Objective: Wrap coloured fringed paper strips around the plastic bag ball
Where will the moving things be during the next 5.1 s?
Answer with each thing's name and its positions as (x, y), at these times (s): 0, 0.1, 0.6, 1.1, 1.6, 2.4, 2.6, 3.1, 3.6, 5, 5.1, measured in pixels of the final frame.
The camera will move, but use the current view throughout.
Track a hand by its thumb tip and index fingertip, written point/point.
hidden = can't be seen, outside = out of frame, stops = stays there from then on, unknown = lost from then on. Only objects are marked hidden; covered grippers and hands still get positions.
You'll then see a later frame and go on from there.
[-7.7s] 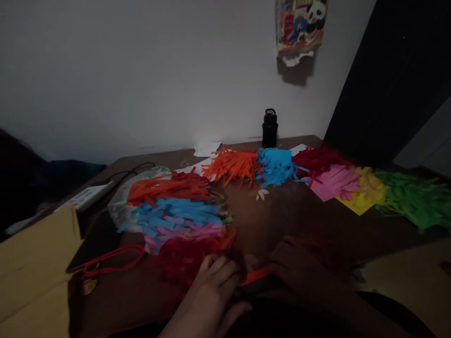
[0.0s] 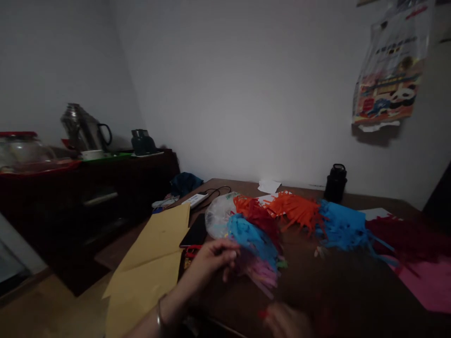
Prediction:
orange fringed paper strip: hidden hidden (271, 305) (272, 318) (273, 329) (273, 325) (272, 323) (271, 324) (268, 319) (271, 318) (271, 323)
left hand: (239, 247)/(239, 246) (254, 281)/(254, 279) (267, 303)/(269, 302) (269, 316)/(273, 316) (270, 327)/(273, 332) (267, 323)/(268, 329) (265, 321)/(267, 326) (264, 322)/(265, 332) (262, 309)/(259, 318) (258, 310)/(256, 327) (255, 314)/(256, 328)

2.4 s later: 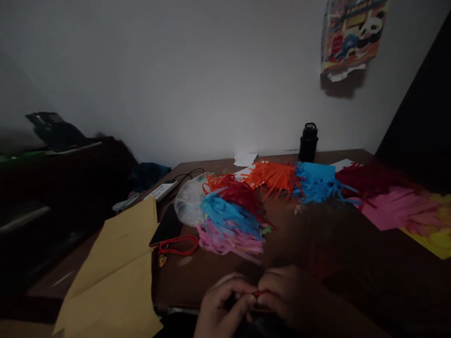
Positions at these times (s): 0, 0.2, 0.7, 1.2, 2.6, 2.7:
left hand: (252, 296)/(255, 300) (251, 294)/(254, 297) (250, 295)/(252, 304) (245, 287)/(245, 293) (243, 288)/(242, 302) (240, 292)/(242, 304)
right hand: (258, 304)/(263, 306) (265, 294)/(267, 305) (264, 296)/(264, 306) (254, 300)/(253, 297) (258, 289)/(254, 302) (254, 296)/(252, 302)

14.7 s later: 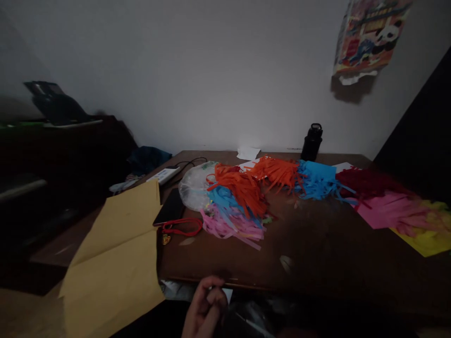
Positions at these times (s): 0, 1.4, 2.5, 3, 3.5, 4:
orange fringed paper strip: (243, 188) (243, 188) (263, 169) (273, 175) stops
green fringed paper bundle: hidden hidden (224, 211) (217, 211) (222, 216) (216, 218)
blue fringed paper bundle: (227, 201) (227, 201) (253, 186) (265, 193) stops

